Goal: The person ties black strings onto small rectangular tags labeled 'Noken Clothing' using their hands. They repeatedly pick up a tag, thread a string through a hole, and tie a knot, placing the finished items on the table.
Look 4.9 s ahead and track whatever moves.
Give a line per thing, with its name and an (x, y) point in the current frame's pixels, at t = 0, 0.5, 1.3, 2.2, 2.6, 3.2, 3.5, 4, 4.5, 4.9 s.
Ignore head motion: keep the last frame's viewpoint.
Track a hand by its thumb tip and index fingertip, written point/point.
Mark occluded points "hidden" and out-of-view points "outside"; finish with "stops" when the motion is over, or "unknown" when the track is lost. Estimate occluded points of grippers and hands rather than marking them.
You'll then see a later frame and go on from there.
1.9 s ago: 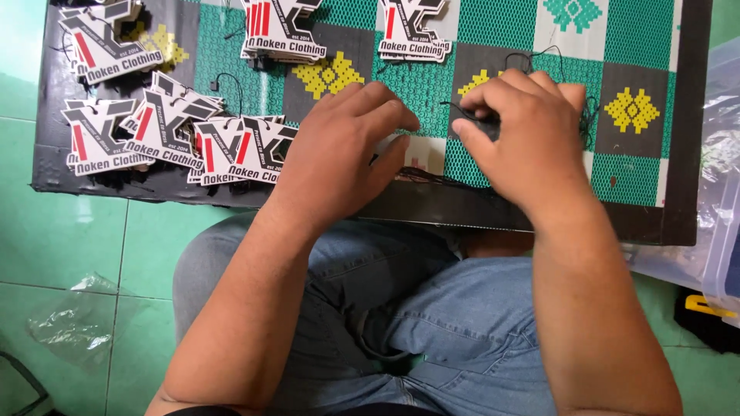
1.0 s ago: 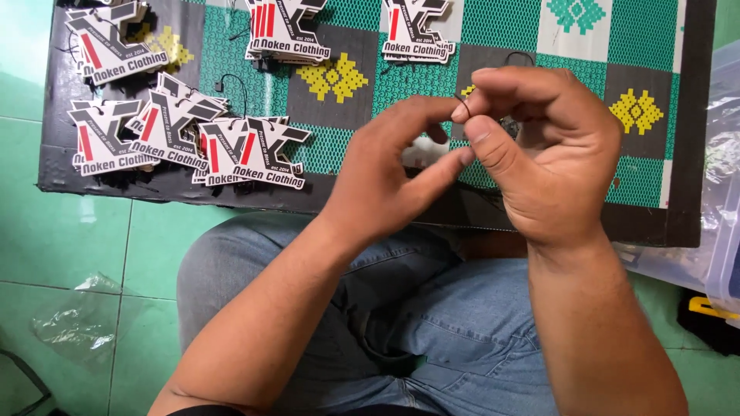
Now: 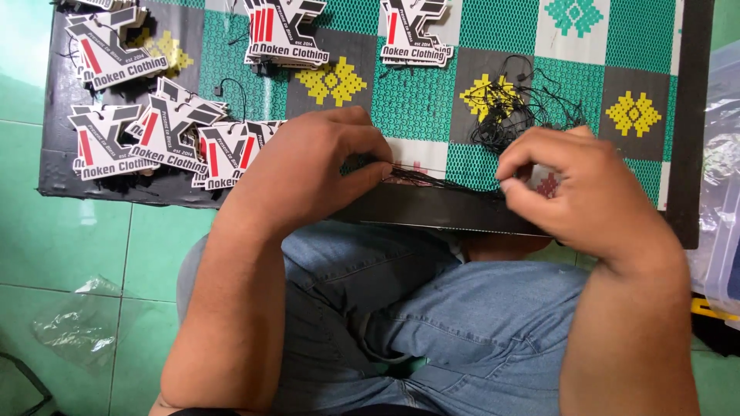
black tag string: hidden hidden (508, 110) (508, 108) (444, 140) (430, 177) hidden hidden hidden hidden
black tag string: hidden hidden hidden hidden hidden hidden hidden (499, 96) (579, 38) (596, 45)
left hand: (389, 165)/(384, 167) (394, 189)/(401, 146) (411, 173)/(415, 148) (464, 172)/(458, 100) (412, 135)/(406, 132) (389, 168)/(387, 163) (391, 148)/(388, 130) (403, 144)/(398, 133) (408, 141)/(405, 132) (426, 143)/(426, 120)
right hand: (508, 183)/(506, 183) (489, 205)/(503, 188) (512, 105)/(512, 104) (520, 103)/(528, 106) (470, 155)/(479, 156) (476, 192)/(479, 197) (495, 135)/(497, 120) (502, 95)/(506, 102) (627, 28)/(627, 35) (653, 38)/(644, 39)

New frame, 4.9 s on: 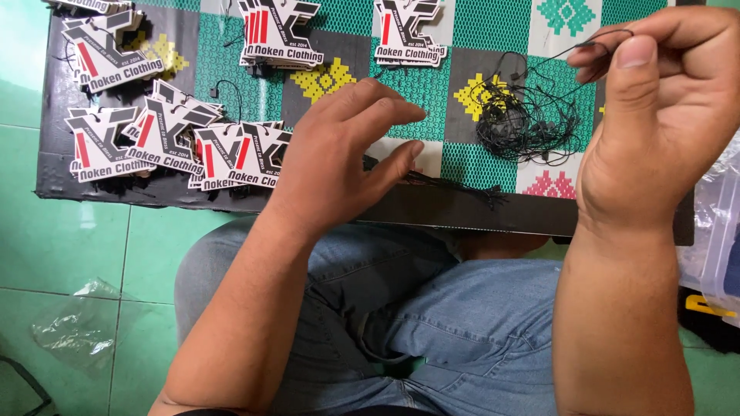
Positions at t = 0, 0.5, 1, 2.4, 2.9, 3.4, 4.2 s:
black tag string: (584, 43) (491, 108) (457, 149) (476, 166) (465, 131) (556, 112) (453, 184)
left hand: (419, 142)/(419, 119) (452, 160)/(446, 130) (393, 144)/(391, 137) (460, 185)/(461, 170) (396, 145)/(397, 134) (408, 185)/(409, 156) (445, 184)/(438, 176)
right hand: (638, 35)/(631, 37) (532, 99)/(530, 96) (522, 153)/(525, 159) (495, 154)/(507, 134) (550, 118)/(567, 85) (563, 119)/(590, 108) (455, 187)/(446, 156)

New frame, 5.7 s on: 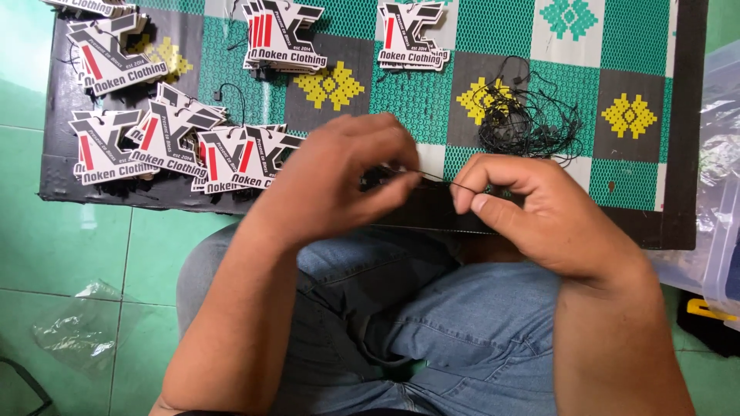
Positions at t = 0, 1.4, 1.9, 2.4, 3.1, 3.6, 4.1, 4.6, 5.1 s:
black tag string: hidden (503, 95) (524, 77) (546, 98) (487, 138) (462, 145) (435, 182) (446, 182) hidden
left hand: (418, 178)/(410, 176) (396, 154)/(394, 147) (407, 158)/(407, 153) (442, 162)/(435, 149) (446, 163)/(430, 163) (391, 154)/(387, 153) (372, 167)/(378, 158) (417, 186)/(423, 171) (403, 166)/(388, 163)
right hand: (470, 194)/(461, 214) (497, 119)/(498, 101) (539, 65)/(541, 68) (568, 77)/(573, 76) (518, 117)/(512, 130) (550, 145)/(555, 144) (497, 197)/(502, 200) (489, 216)/(489, 187) (472, 213)/(470, 191)

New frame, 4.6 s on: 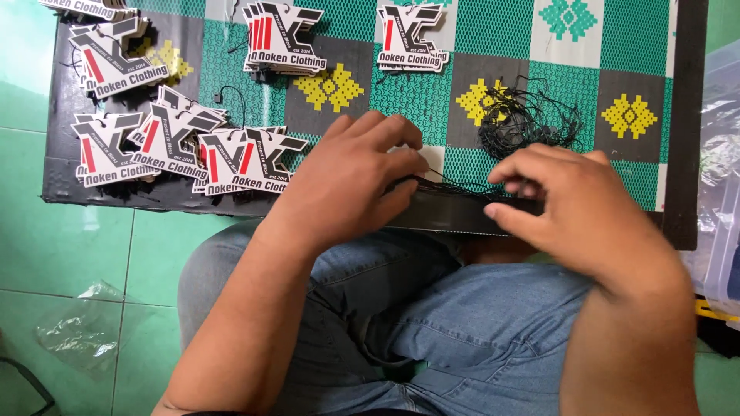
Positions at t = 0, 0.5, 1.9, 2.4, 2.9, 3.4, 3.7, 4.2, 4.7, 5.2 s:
black tag string: hidden hidden hidden (486, 124) (597, 57) (445, 163) (435, 173) (435, 208) (427, 176) hidden
left hand: (416, 186)/(422, 171) (401, 166)/(387, 163) (398, 177)/(391, 171) (407, 174)/(398, 171) (420, 171)/(420, 160) (444, 191)/(447, 134) (438, 192)/(433, 169) (435, 220)/(442, 199) (376, 175)/(374, 172) (372, 164)/(371, 154)
right hand: (488, 215)/(489, 186) (471, 213)/(469, 191) (505, 139)/(501, 133) (489, 128)/(491, 129) (649, 28)/(661, 29) (448, 170)/(465, 142) (433, 177)/(445, 157) (429, 202)/(433, 163) (479, 187)/(471, 182) (521, 148)/(521, 140)

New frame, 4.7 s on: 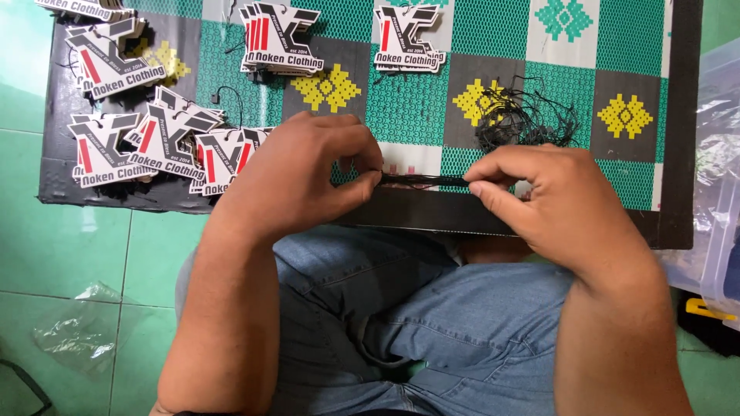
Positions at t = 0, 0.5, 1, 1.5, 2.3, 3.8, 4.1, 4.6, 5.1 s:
black tag string: hidden hidden hidden (525, 109) (445, 156) hidden hidden hidden hidden
black tag string: hidden hidden hidden hidden hidden hidden (501, 110) (566, 89) (494, 133)
left hand: (374, 176)/(372, 173) (370, 164)/(369, 154) (386, 164)/(385, 157) (389, 165)/(390, 157) (447, 166)/(437, 159) (379, 154)/(383, 146) (381, 152)/(384, 147) (386, 150)/(389, 147) (453, 188)/(441, 122)
right hand: (476, 187)/(469, 182) (519, 149)/(519, 141) (518, 144)/(510, 134) (535, 107)/(539, 110) (450, 152)/(456, 157) (495, 130)/(494, 114) (509, 113)/(508, 115) (610, 43)/(608, 51) (500, 120)/(508, 123)

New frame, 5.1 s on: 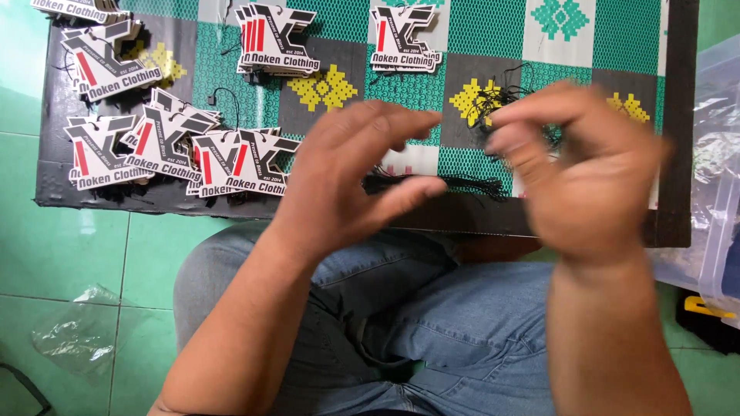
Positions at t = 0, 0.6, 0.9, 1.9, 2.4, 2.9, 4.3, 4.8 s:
black tag string: (488, 132) (425, 160) (426, 178) hidden hidden hidden hidden hidden
black tag string: hidden hidden hidden (514, 154) (573, 97) (447, 169) (426, 177) hidden
left hand: (448, 188)/(435, 121) (363, 164)/(360, 166) (365, 177)/(360, 182) (364, 161)/(372, 156) (384, 162)/(385, 155) (442, 184)/(435, 142) (374, 180)/(374, 176) (370, 172)/(369, 154)
right hand: (493, 119)/(502, 122) (489, 170)/(485, 161) (481, 194)/(475, 191) (524, 158)/(520, 157) (597, 77)/(610, 79) (444, 167)/(455, 167) (480, 194)/(471, 182) (514, 140)/(515, 131)

